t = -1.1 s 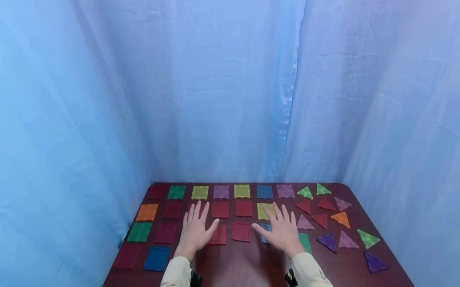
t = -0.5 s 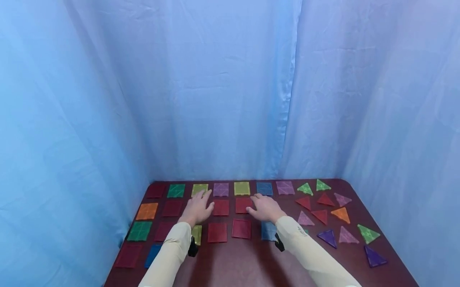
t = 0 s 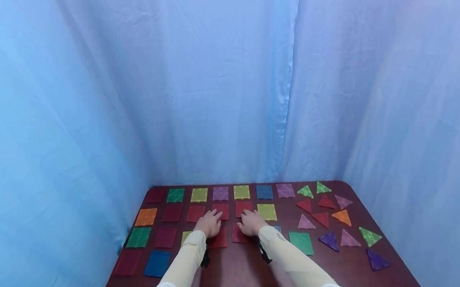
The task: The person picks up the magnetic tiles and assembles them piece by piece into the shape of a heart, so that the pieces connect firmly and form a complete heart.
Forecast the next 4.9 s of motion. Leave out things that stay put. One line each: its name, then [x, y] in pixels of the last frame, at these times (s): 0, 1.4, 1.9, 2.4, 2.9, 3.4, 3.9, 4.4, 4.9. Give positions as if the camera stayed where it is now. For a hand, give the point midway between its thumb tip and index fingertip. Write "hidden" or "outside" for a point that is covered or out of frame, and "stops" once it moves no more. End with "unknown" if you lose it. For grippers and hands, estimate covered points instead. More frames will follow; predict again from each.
red square tile: [221, 211] [222, 211] [222, 211] [222, 211] [222, 211] [223, 211] [224, 217] [224, 221] [223, 221]
red square tile: [244, 209] [240, 210] [240, 210] [240, 210] [240, 210] [240, 211] [242, 217] stops
red square tile: [218, 238] [218, 237] [219, 237] [222, 234] [222, 233] [223, 229] [224, 237] [224, 241] [223, 240]
left hand: [225, 217] [226, 228] [226, 227] [228, 226] [228, 226] [229, 224] [231, 232] [229, 233] [209, 217]
right hand: [243, 218] [243, 224] [243, 224] [242, 224] [242, 225] [240, 222] [241, 231] [241, 234] unknown

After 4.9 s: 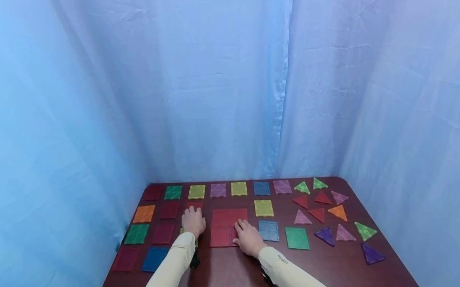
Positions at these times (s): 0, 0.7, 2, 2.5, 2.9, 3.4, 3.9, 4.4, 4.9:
red square tile: [193, 208] [195, 207] [209, 207] stops
yellow square tile: [264, 208] [264, 208] [264, 208] [264, 208] [264, 208] [264, 208] [262, 207] [260, 206] [250, 203]
left hand: [207, 214] [203, 209] [214, 204] [214, 204] [214, 205] [213, 205] [215, 207] stops

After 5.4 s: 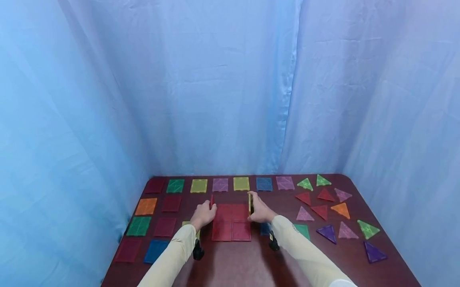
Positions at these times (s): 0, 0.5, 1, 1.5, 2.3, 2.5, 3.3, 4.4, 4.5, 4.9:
left hand: [218, 206] [217, 207] [218, 205] [218, 207] [219, 206] [218, 207] [217, 206] [199, 231] stops
right hand: [251, 204] [252, 203] [253, 203] [252, 205] [250, 200] [250, 199] [249, 196] stops

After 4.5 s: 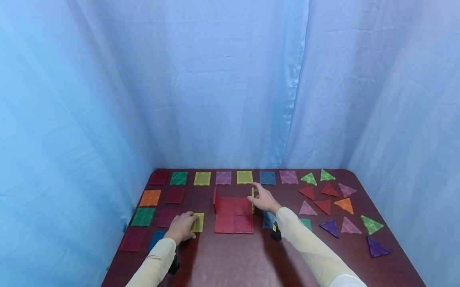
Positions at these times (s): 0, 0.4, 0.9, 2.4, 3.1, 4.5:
yellow square tile: [195, 222] [197, 221] [196, 179] [228, 191] stops
dark red square tile: [167, 218] [167, 218] [167, 218] [167, 218] hidden [175, 201]
left hand: [201, 225] [201, 226] [201, 184] [230, 188] [201, 186] [182, 199]

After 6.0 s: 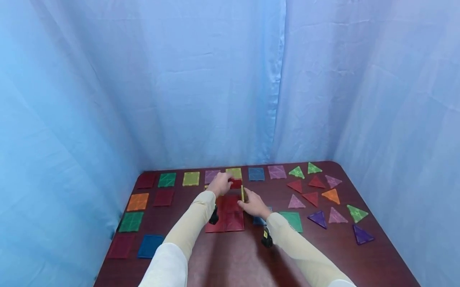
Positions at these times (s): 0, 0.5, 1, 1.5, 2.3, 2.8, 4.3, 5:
red square tile: [219, 204] [219, 204] [219, 204] [219, 204] [219, 204] [219, 204] [210, 199] [210, 199]
blue square tile: [150, 246] [150, 246] [150, 246] [150, 246] [165, 238] [175, 222] [194, 213] [194, 214]
left hand: [237, 181] [235, 186] [221, 181] [174, 218] [174, 233] [186, 221] [203, 201] [203, 200]
right hand: [244, 193] [243, 193] [244, 193] [244, 193] [246, 204] [244, 204] [238, 198] [250, 203]

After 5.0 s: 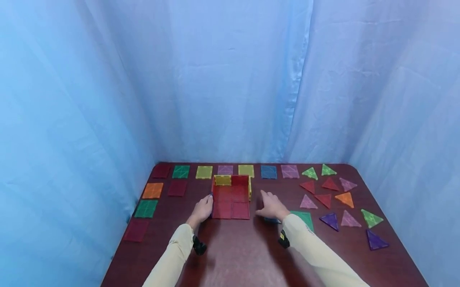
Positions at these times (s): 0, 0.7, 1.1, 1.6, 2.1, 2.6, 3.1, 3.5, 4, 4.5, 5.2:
blue square tile: [272, 218] [271, 209] [264, 203] [262, 199] [258, 204] [257, 204] [257, 204] [257, 204] [257, 204] [257, 196] [257, 194]
green square tile: [303, 220] [303, 220] [303, 220] [303, 220] [303, 220] [303, 220] [298, 217] [291, 216] [269, 192] [240, 210] [245, 212]
right hand: [262, 200] [272, 214] [265, 202] [263, 195] [260, 195] [265, 196] [297, 220] [294, 222] [272, 194] [243, 210] [248, 211]

